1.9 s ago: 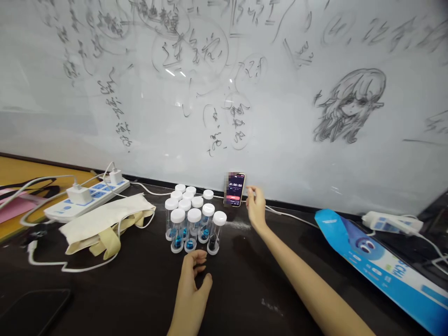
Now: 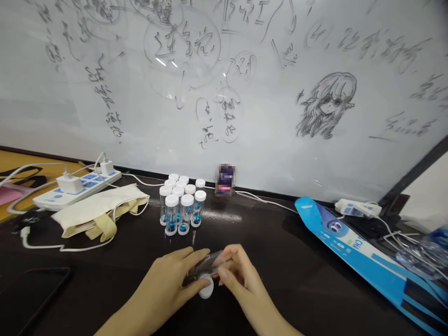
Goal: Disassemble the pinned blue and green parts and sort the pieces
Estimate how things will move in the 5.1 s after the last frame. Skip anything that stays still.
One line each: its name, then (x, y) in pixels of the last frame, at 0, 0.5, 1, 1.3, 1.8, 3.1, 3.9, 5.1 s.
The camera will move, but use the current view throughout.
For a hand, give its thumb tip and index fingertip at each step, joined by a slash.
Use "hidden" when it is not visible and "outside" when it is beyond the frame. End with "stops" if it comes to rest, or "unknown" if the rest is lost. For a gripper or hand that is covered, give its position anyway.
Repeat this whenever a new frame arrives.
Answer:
clear tube for the black part: (203, 267) (193, 274) (205, 269) (207, 275) (209, 275) (189, 250) (193, 222) (189, 247)
black pinned part: hidden hidden hidden hidden (206, 276) hidden hidden (236, 274)
blue cartoon tote bag: (361, 252) (361, 252) (361, 252) (361, 252) (361, 252) (361, 252) (361, 252) (374, 255)
left hand: (207, 281)/(213, 258) (185, 281)/(208, 241) (202, 286)/(212, 251) (210, 289)/(214, 279) (210, 269)/(218, 290) (187, 259)/(194, 243) (181, 241)/(190, 215) (199, 265)/(193, 248)
right hand: (222, 272)/(221, 263) (223, 267)/(210, 276) (233, 251)/(212, 265) (238, 251)/(221, 270) (238, 255)/(238, 265) (236, 258)/(219, 262) (221, 282)/(213, 284) (380, 271)/(361, 258)

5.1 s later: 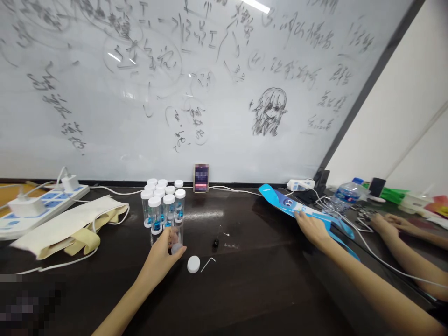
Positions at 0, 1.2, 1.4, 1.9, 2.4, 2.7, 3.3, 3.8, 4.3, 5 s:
clear tube for the black part: (176, 235) (172, 229) (174, 230) (172, 230) (163, 227) (170, 226) (175, 227) (175, 230) (173, 234) (237, 188)
white cap: (194, 264) (194, 264) (194, 264) (194, 264) (194, 264) (194, 264) (194, 264) (194, 264) (191, 249) (218, 220)
black pinned part: (216, 244) (213, 244) (211, 255) stops
left hand: (186, 245)/(180, 235) (177, 234)/(169, 222) (180, 236)/(173, 224) (180, 233)/(177, 225) (177, 228)/(182, 224) (177, 228)/(171, 216) (179, 229)/(173, 228) (190, 237)/(181, 230) (182, 233)/(179, 220) (161, 222)/(151, 213)
right hand: (306, 220)/(297, 215) (219, 224)/(215, 238) (214, 230)/(215, 244) (248, 214)/(247, 209) (188, 229)/(181, 239) (196, 226)/(189, 240) (197, 222)/(192, 238) (189, 256)/(184, 232) (189, 254)/(187, 251) (220, 201)/(220, 189)

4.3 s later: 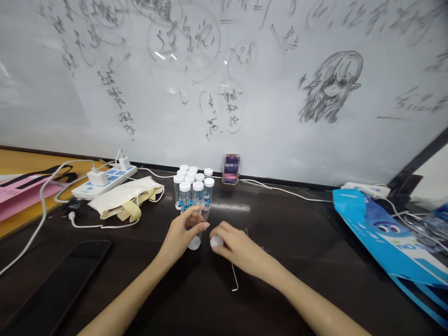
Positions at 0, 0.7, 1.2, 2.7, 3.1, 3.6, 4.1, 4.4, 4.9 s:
clear tube for the black part: (199, 227) (289, 188) stops
white cap: (216, 243) (253, 216) (274, 200) stops
clear tube with white base: (198, 195) (198, 195) (198, 200) (206, 260) (201, 255) (207, 235) (199, 231) (196, 225) (196, 221)
clear tube with white base: (209, 193) (209, 193) hidden (200, 243) (194, 238) (195, 227) (195, 219) (195, 217) (195, 214)
blue pinned part: hidden hidden hidden (201, 277) (195, 270) (206, 250) (214, 236) (212, 236) (210, 243)
silver hex key: hidden hidden hidden hidden hidden hidden hidden (227, 250) (235, 267)
left hand: (209, 224)/(206, 210) (189, 209)/(181, 198) (194, 215)/(188, 203) (218, 252)/(221, 249) (214, 248)/(216, 243) (200, 234)/(207, 232) (199, 222)/(204, 221) (190, 216)/(198, 213) (200, 218)/(207, 209)
right hand: (214, 247)/(212, 244) (252, 197)/(253, 184) (196, 195)/(199, 186) unknown

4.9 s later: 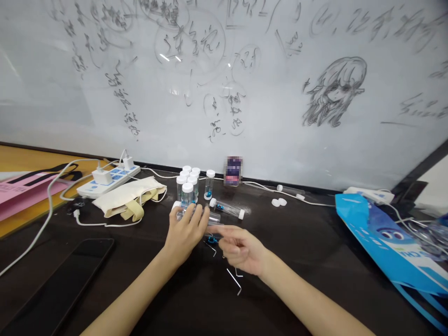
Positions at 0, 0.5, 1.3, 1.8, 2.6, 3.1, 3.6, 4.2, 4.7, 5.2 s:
clear tube with white base: (199, 221) (188, 218) (229, 209) (266, 207) (312, 204) stops
clear tube with white base: (197, 215) (185, 211) (227, 203) hidden hidden hidden hidden hidden hidden hidden
clear tube with white base: (227, 208) (227, 208) (227, 208) (227, 208) (213, 225) (166, 210) (171, 214) (166, 218) (171, 215) (174, 236)
clear tube with white base: (187, 195) (187, 195) (187, 195) (187, 195) (187, 195) (187, 195) (178, 212) (176, 220) (178, 220) (173, 255)
clear tube with white base: hidden hidden hidden hidden hidden hidden hidden (189, 195) (189, 202) (193, 233)
blue pinned part: hidden (216, 225) (216, 238) stops
left hand: (202, 218)/(209, 210) (184, 209)/(191, 204) (220, 233)/(215, 206) (198, 219)/(201, 203) (211, 229)/(215, 219) (185, 201)/(176, 211) (190, 212)/(186, 201) (184, 208)/(181, 208) (186, 211)/(184, 209) (192, 245)/(195, 241)
right hand: (219, 233)/(205, 232) (233, 215)/(234, 222) (244, 200)/(241, 200) (292, 197)/(305, 190) (218, 224)/(221, 226) (211, 177)/(205, 180) (184, 192)/(189, 190) (195, 178)/(195, 177) (187, 191)/(192, 185) (211, 180)/(210, 188)

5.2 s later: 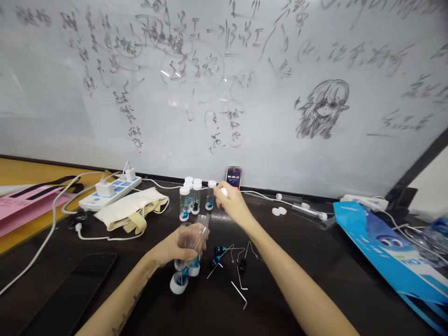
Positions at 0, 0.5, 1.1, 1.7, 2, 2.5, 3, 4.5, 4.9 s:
clear tube with white base: (182, 248) (184, 236) (192, 227) (193, 229) (193, 230) (193, 231) (185, 232) (183, 226) (184, 225)
clear tube with white base: (183, 267) (190, 244) (196, 241) (201, 243) (202, 248) (197, 241) (189, 242) (188, 236) (190, 236)
clear tube with white base: (198, 245) (196, 226) (204, 225) (209, 229) (212, 231) (208, 222) (200, 222) stops
white cap: (223, 192) (271, 212) (317, 232) stops
left hand: (199, 257)/(201, 253) (187, 248)/(195, 242) (205, 233)/(209, 236) (201, 253)/(206, 247) (207, 249)/(214, 240) (205, 232)/(210, 229) (188, 238)/(199, 233) (192, 227)/(198, 225) (193, 230)/(202, 225)
right hand: (214, 192)/(213, 199) (292, 222)/(288, 223) (243, 232)/(237, 228) (232, 235)/(227, 231) (228, 245)/(218, 232) (234, 227)/(225, 231) (233, 237)/(233, 239) (224, 241)/(220, 248) (215, 257)/(207, 242)

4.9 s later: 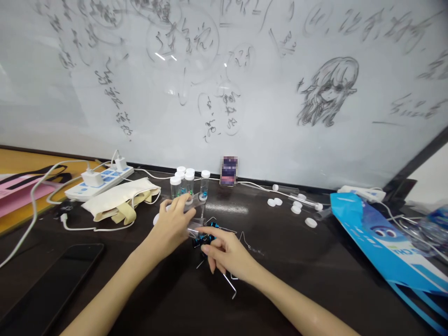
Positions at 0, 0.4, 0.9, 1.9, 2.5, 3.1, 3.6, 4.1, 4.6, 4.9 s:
clear tube with white base: (173, 215) (174, 214) (166, 229) (232, 203) hidden hidden hidden hidden hidden hidden
clear tube with white base: (178, 227) (181, 211) (181, 230) (234, 199) hidden hidden hidden hidden hidden hidden
clear tube with white base: (189, 211) (190, 216) (185, 220) (232, 195) hidden hidden hidden hidden hidden hidden
clear tube with white base: (204, 186) (204, 186) (204, 186) (204, 186) (204, 186) (203, 188) (214, 208) (220, 257) (218, 238) (221, 250)
clear tube with green part: (189, 187) (189, 187) (189, 187) (189, 187) (189, 187) (189, 188) (204, 198) (196, 245) (199, 235) (198, 251)
blue pinned part: hidden (192, 229) (189, 282) (189, 282) (189, 282) (189, 282) (189, 282) (189, 282) (189, 282) hidden
left hand: (183, 221)/(192, 215) (186, 213)/(192, 210) (190, 214)/(187, 216) (212, 219)/(207, 200) (188, 193)/(173, 182) (181, 195)/(161, 185) (215, 219)/(202, 182) (212, 240)/(226, 235) (216, 228)/(218, 226) (210, 244)/(222, 247)
right hand: (203, 248)/(196, 233) (215, 231)/(211, 237) (207, 250)/(200, 248) (244, 206)/(246, 199) unknown

